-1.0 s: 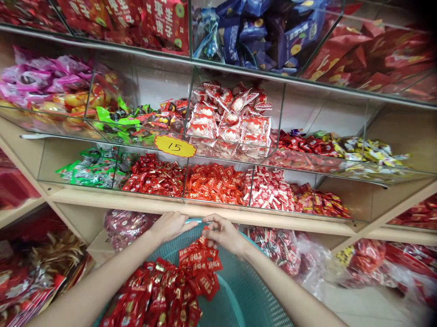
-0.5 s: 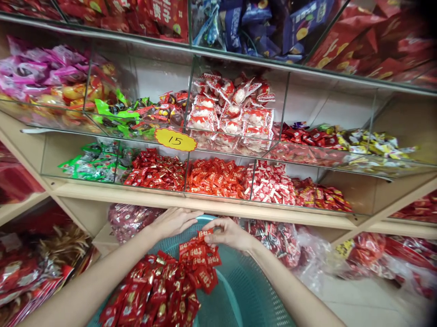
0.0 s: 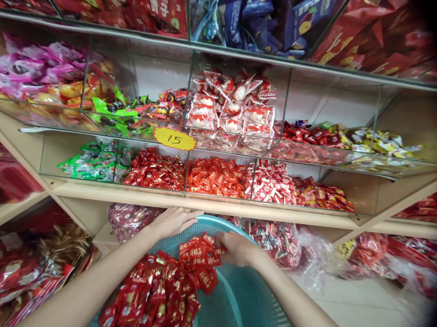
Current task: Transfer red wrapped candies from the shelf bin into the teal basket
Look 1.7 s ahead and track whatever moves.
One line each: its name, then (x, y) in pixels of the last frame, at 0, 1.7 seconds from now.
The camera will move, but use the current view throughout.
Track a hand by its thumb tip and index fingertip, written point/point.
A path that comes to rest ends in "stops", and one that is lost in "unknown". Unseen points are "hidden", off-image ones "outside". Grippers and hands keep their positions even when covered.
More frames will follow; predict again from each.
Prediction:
teal plastic basket: (201, 282) (204, 273)
right hand: (225, 259)/(220, 249) (225, 186)/(227, 187)

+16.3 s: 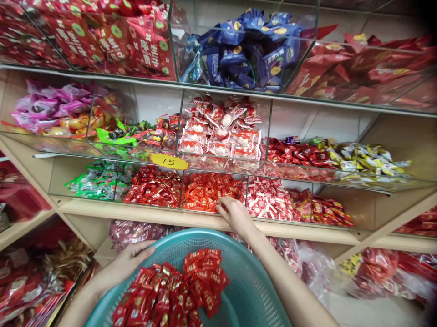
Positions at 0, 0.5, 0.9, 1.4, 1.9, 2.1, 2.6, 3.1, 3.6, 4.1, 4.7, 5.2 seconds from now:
small red wrapped candy: hidden hidden hidden hidden hidden (212, 196) (207, 245) (204, 258) (201, 259) hidden hidden hidden
right hand: (219, 205)/(216, 205) (215, 194)/(214, 186) (213, 196)/(214, 190) (206, 199)/(212, 192) (205, 199)/(210, 195) (208, 198)/(211, 194) (205, 253)/(204, 243) (202, 271)/(202, 255) (196, 274)/(205, 258) (218, 198)/(217, 193) (217, 197)/(214, 188) (206, 210)/(208, 209)

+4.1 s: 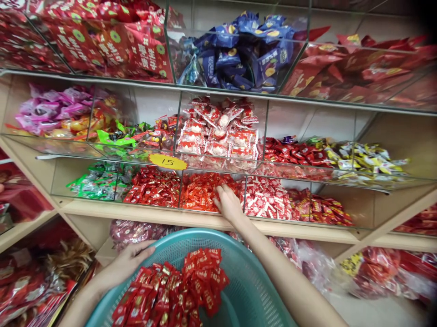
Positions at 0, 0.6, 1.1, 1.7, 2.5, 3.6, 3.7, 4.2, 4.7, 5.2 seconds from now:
small red wrapped candy: hidden hidden (205, 214) (203, 243) (200, 246) stops
small red wrapped candy: hidden hidden hidden hidden hidden hidden (215, 195) (222, 203) (181, 255) (182, 260)
right hand: (217, 198)/(216, 194) (217, 197)/(214, 188) (205, 210)/(207, 209) (205, 232)/(208, 242) (206, 226)/(210, 234) (212, 196)/(212, 190) (214, 197)/(214, 194) (216, 201)/(213, 203) (192, 250)/(187, 253) (189, 254)/(184, 258)

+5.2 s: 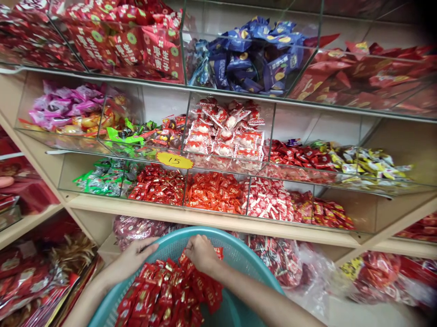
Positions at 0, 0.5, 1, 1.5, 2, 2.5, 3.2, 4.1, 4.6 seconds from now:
small red wrapped candy: hidden hidden hidden (213, 193) (205, 204) (202, 219) (189, 240) (189, 246) (184, 252)
right hand: (191, 251)/(187, 255) (195, 221)/(197, 223) (210, 194)/(214, 197) (211, 196)/(215, 197) (203, 205)/(203, 199) (194, 229)/(197, 228) (189, 233)/(191, 237) (189, 246)/(188, 244) (200, 200)/(199, 196)

